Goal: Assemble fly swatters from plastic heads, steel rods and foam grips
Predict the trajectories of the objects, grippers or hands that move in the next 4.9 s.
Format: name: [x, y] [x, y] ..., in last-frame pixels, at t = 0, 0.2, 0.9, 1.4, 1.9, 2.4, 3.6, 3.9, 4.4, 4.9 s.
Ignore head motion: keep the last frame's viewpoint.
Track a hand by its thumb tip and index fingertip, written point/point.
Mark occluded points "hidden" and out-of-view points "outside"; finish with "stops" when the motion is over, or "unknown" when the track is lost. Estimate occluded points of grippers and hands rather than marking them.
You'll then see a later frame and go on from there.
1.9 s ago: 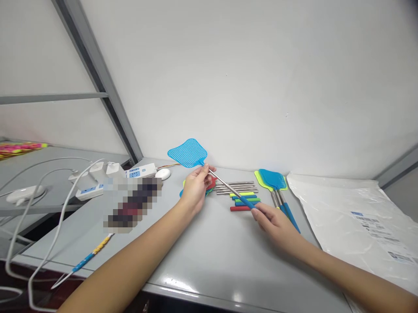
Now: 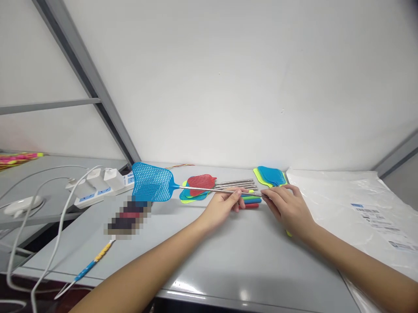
blue telescopic fly swatter: [214, 190] [217, 186] [222, 180] [223, 189] [198, 176] [202, 201] [178, 223] [180, 229] [175, 189] [176, 185]
left hand: [242, 190]/[250, 192] [233, 182]/[243, 189] [206, 168]/[221, 174] [234, 184]/[244, 192] [199, 169]/[217, 179] [245, 199]/[249, 215] [248, 203]/[237, 219] [247, 203]/[233, 217] [222, 181]/[216, 200] [227, 180]/[222, 200]
right hand: [268, 199]/[262, 194] [269, 197]/[263, 193] [273, 192]/[270, 189] [270, 197]/[267, 193] [267, 196]/[268, 195] [264, 206]/[265, 201] [265, 206]/[262, 204] [266, 200]/[265, 200] [268, 191]/[269, 191] [267, 194]/[270, 195]

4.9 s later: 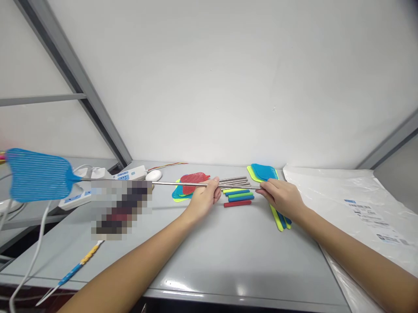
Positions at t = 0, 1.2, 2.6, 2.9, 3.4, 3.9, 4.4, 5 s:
blue telescopic fly swatter: [167, 183] [160, 183] [156, 177] [155, 174] [161, 194] [165, 172] [175, 178] [188, 174]
left hand: [218, 177]/[214, 198] [224, 180]/[217, 198] [214, 172]/[212, 192] [213, 170]/[210, 192] [231, 184]/[225, 204] [194, 163]/[196, 183] [209, 170]/[208, 191] [175, 159]/[179, 174]
right hand: [259, 191]/[263, 191] [254, 192]/[260, 195] [260, 188]/[268, 193] [258, 189]/[267, 193] [255, 194]/[262, 198] [266, 184]/[273, 189] [259, 192]/[267, 196] [266, 186]/[272, 190]

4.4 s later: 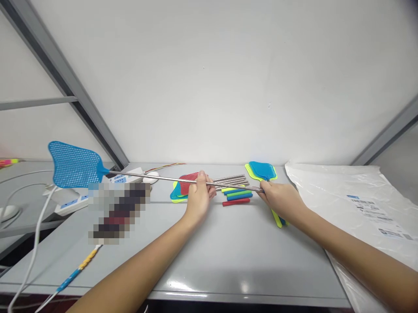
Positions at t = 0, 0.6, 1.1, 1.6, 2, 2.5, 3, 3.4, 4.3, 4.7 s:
blue telescopic fly swatter: [171, 180] [185, 175] [194, 184] [206, 178] [214, 184] [221, 168] [230, 175] [231, 176] [209, 183] [225, 189]
left hand: [205, 170]/[205, 192] [170, 160]/[175, 176] [206, 171]/[207, 191] [173, 160]/[182, 180] [197, 170]/[206, 190] [184, 157]/[185, 162] [201, 167]/[201, 176] [202, 166]/[196, 178] [175, 160]/[184, 164] [210, 174]/[220, 183]
right hand: [259, 191]/[267, 194] [266, 184]/[272, 188] [261, 188]/[267, 191] [269, 185]/[275, 188] [267, 187]/[273, 190] [271, 183]/[276, 187] [274, 186]/[279, 189] [270, 187]/[275, 191] [251, 210]/[257, 217] [248, 209]/[253, 214]

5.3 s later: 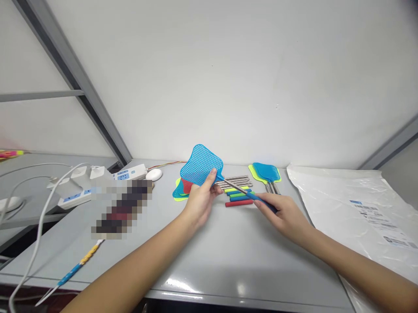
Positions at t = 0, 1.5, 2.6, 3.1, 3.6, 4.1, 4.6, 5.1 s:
blue telescopic fly swatter: [232, 185] [240, 176] [276, 179] [275, 183] [274, 185] stops
red plastic swatter head: [188, 186] [188, 186] [188, 186] [188, 186] [188, 186] [188, 186] [199, 178] [198, 181]
left hand: [214, 172]/[219, 177] [200, 161]/[204, 156] [232, 204]/[243, 205] [233, 205]/[242, 206] [233, 203]/[242, 204] [226, 194]/[234, 195] [203, 178]/[204, 171] [206, 184]/[200, 169]
right hand: [257, 203]/[251, 201] [271, 192]/[266, 185] [286, 202]/[284, 184] [286, 199]/[286, 194] [284, 202]/[283, 196] [278, 200]/[284, 191] [233, 193]/[232, 189] [229, 201]/[227, 201]

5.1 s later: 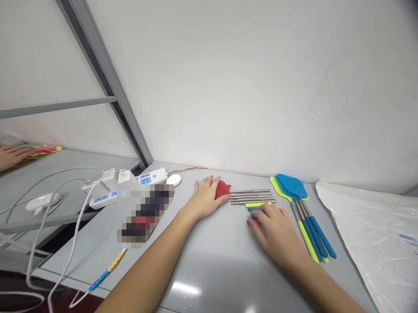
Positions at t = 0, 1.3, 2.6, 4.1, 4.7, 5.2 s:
red plastic swatter head: [218, 190] [234, 225] [211, 222] [233, 235] stops
steel rod: hidden hidden hidden [266, 224] [243, 193] [226, 200]
left hand: [228, 196]/[222, 179] [238, 245]/[247, 208] [261, 231]/[252, 227] [277, 243]/[277, 233] [251, 200]/[256, 211] [246, 192]/[252, 188]
right hand: [255, 219]/[252, 218] [266, 206]/[263, 207] [250, 189]/[248, 190] [270, 205]/[274, 188] [269, 219]/[261, 211] [271, 210]/[265, 210]

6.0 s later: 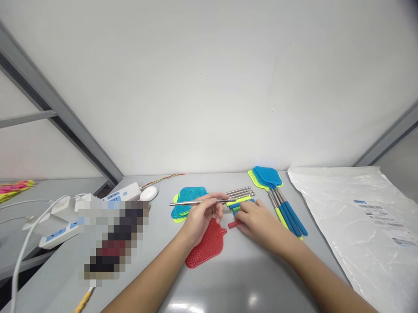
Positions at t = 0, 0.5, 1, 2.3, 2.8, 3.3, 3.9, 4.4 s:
steel rod: [201, 203] [196, 199] [203, 200] [210, 205] [212, 199] [215, 198] [214, 199] [224, 205]
red foam grip: [234, 224] [241, 212] [246, 215] [244, 217] [247, 213] stops
left hand: [216, 198]/[228, 199] [209, 195]/[210, 200] [212, 197]/[213, 203] [218, 194]/[228, 209] [190, 181]/[202, 191] [206, 187]/[216, 199] [207, 189]/[205, 206] [225, 204]/[223, 205]
right hand: [238, 222]/[240, 224] [241, 218]/[240, 214] [240, 218]/[241, 212] [238, 219]/[237, 216] [241, 214]/[240, 211] [242, 213]/[241, 209] [242, 214]/[240, 210] [243, 214]/[244, 214]

